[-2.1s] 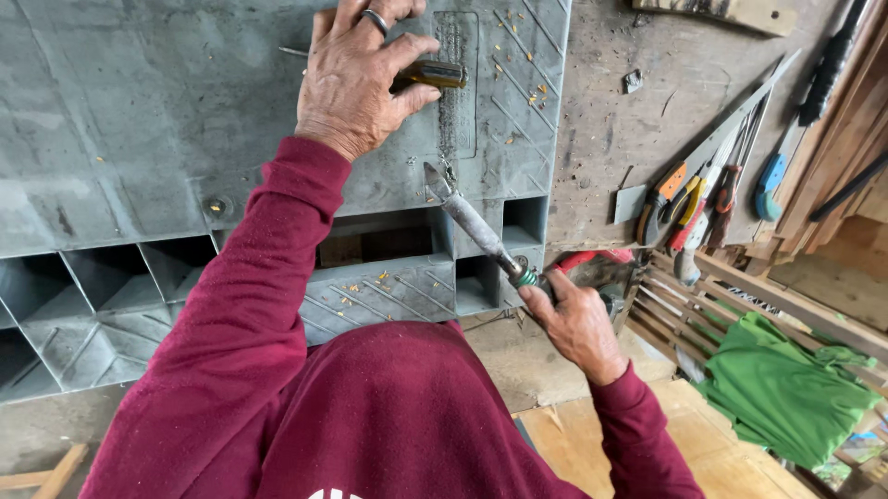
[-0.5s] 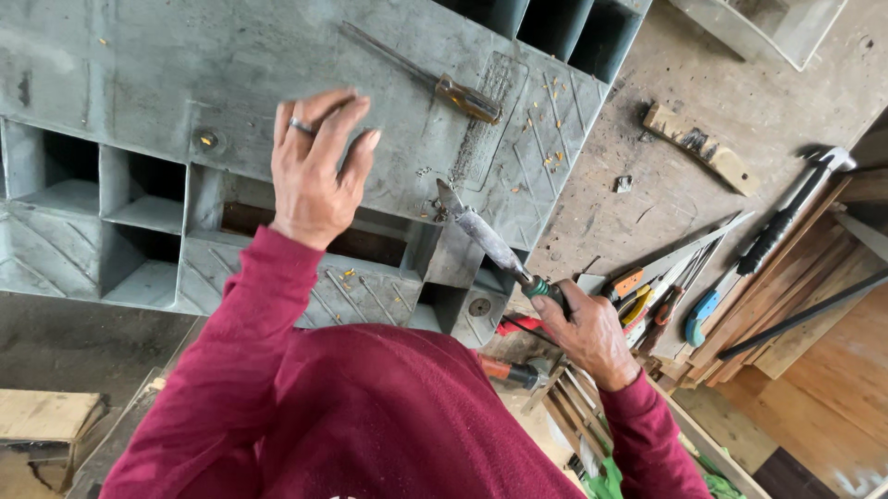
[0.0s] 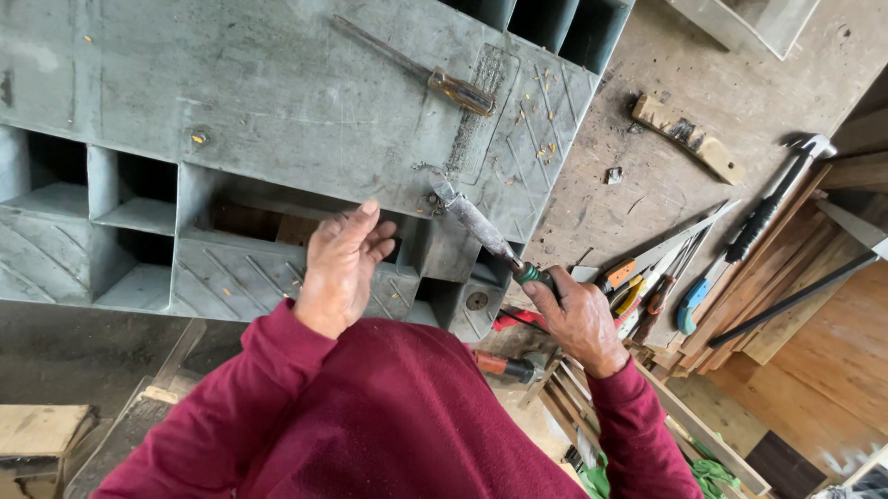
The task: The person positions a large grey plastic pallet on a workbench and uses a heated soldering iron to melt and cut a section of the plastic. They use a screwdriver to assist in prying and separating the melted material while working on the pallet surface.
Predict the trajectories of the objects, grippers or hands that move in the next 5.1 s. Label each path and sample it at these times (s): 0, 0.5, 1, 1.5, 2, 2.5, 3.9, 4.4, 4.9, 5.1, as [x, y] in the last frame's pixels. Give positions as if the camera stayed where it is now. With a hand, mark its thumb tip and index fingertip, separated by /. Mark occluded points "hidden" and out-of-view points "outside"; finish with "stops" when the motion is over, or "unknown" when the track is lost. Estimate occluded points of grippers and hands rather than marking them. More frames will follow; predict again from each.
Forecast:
green-handled soldering iron: [504, 252] [507, 251] [514, 251] [516, 252] [514, 259] [514, 255] [493, 238] [501, 241] [499, 259] [503, 262]
left hand: [367, 205]/[373, 208] [372, 179]/[390, 173] [379, 182]/[416, 168] [377, 183]/[411, 168] [381, 181]/[416, 171] [379, 182]/[413, 178] [473, 80]/[489, 52] [387, 56]/[383, 16] [467, 98]/[474, 69] [467, 98]/[474, 69]
right hand: [530, 286]/[551, 296] [537, 283]/[555, 287] [545, 281]/[565, 287] [543, 282]/[562, 288] [540, 293]/[561, 300] [543, 289]/[565, 301] [520, 277]/[538, 289] [521, 276]/[536, 286] [519, 293]/[533, 306] [520, 295]/[532, 311]

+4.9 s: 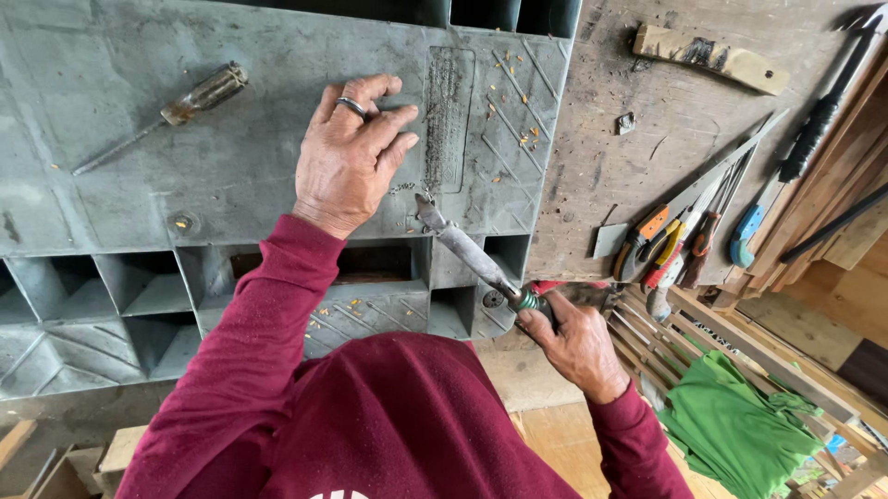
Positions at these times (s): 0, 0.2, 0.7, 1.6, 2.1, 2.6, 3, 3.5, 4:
green-handled soldering iron: [497, 277] [502, 277] [500, 269] [504, 256] [498, 268] [494, 284] stops
left hand: [415, 141]/[413, 112] [416, 140]/[413, 112] [414, 141]/[410, 111] [411, 142]/[405, 114] [377, 204]/[379, 209] [380, 214]/[398, 206] [382, 212]/[404, 203] stops
right hand: [522, 310]/[542, 315] [526, 310]/[544, 319] [527, 301]/[545, 311] [535, 285]/[554, 285] [532, 305]/[551, 310] [523, 320]/[528, 336] [518, 315]/[525, 335] [518, 310]/[532, 324] [516, 308]/[531, 321]

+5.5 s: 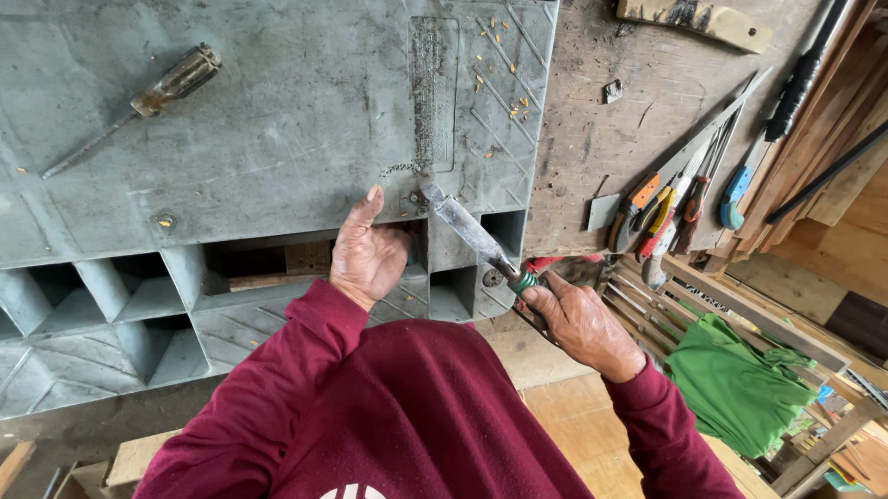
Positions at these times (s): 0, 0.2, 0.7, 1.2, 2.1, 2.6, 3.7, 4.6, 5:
green-handled soldering iron: [498, 259] [495, 257] [493, 273] [492, 271] [499, 259] [498, 260] [482, 272] [484, 270] [484, 280]
right hand: [529, 288]/[543, 303] [528, 287]/[542, 303] [524, 305]/[533, 333] [522, 302]/[524, 330] [534, 291]/[530, 304] [530, 289]/[529, 302] [512, 307]/[512, 331] [510, 301]/[517, 313] [503, 310]/[499, 326]

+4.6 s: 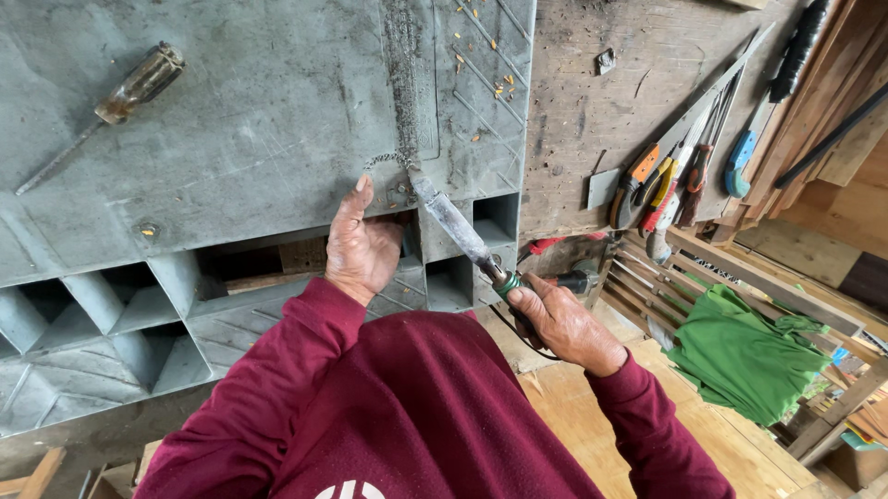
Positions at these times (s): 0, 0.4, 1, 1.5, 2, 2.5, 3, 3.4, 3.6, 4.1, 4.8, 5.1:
green-handled soldering iron: [484, 259] [486, 269] [475, 273] [465, 286] [489, 306] [470, 286] [474, 286] [478, 288] [481, 290] [482, 289] [452, 282] [453, 281]
left hand: [365, 185]/[387, 171] [364, 184]/[384, 171] [372, 213]/[379, 210] [408, 284]/[394, 280] [470, 362]/[466, 350] [474, 334]/[468, 341] [476, 332]/[465, 340] [424, 153]/[428, 142] [441, 106]/[455, 77] [450, 106]/[466, 63] [452, 98]/[465, 52] [454, 99]/[466, 53]
right hand: [513, 289]/[522, 300] [507, 298]/[505, 315] [498, 306]/[496, 317] [484, 324]/[483, 333] [460, 367]/[490, 335] [481, 361]/[505, 313] [479, 359]/[509, 302] [482, 358]/[508, 305] [481, 358]/[508, 304] [484, 359]/[511, 305] [451, 357]/[474, 307] [450, 358]/[476, 305]

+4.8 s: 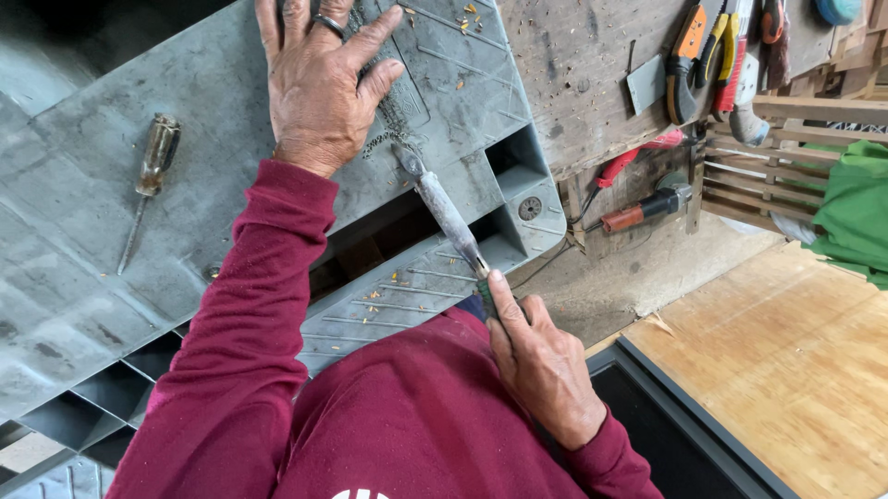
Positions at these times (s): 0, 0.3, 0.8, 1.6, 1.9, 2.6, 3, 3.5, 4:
green-handled soldering iron: [469, 249] [471, 248] [484, 245] [514, 213] [514, 213] [513, 203] [513, 195] [502, 188] [497, 184]
left hand: [400, 62]/[396, 8] [403, 63]/[398, 9] [400, 65]/[395, 13] [391, 89]/[367, 25] [390, 88]/[362, 25] [389, 94]/[360, 29] [383, 83]/[357, 27] [367, 73]/[352, 32] [364, 71]/[349, 32]
right hand: [491, 325]/[498, 268] [491, 325]/[500, 266] [514, 318]/[516, 254] [584, 269]/[550, 206] [588, 267]/[549, 207] [589, 253]/[551, 198] [589, 243]/[549, 192] [581, 237]/[540, 182] [579, 229]/[534, 174]

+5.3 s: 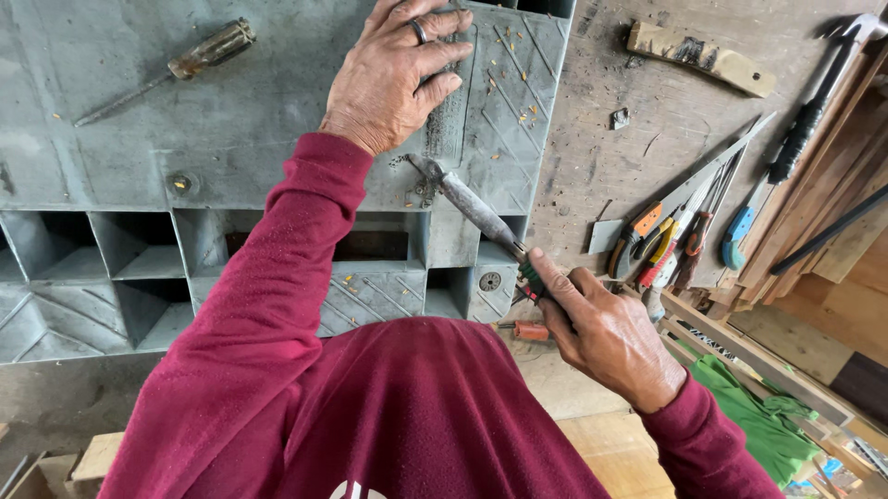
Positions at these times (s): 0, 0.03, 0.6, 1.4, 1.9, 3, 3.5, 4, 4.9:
green-handled soldering iron: [508, 241] [507, 241] [507, 232] [513, 238] [488, 259] [455, 258] [452, 257] [450, 256] [445, 256]
left hand: [459, 85]/[465, 49] [459, 84]/[465, 49] [458, 84]/[466, 49] [375, 150]/[378, 130] [366, 229]/[325, 189] [369, 204]/[318, 136] stops
right hand: [544, 309]/[537, 246] [543, 309]/[536, 246] [552, 295]/[537, 234] [554, 308]/[546, 243] [528, 327]/[519, 263] [457, 341]/[475, 278] [447, 339]/[472, 280] [449, 338]/[474, 277] [440, 336]/[469, 280]

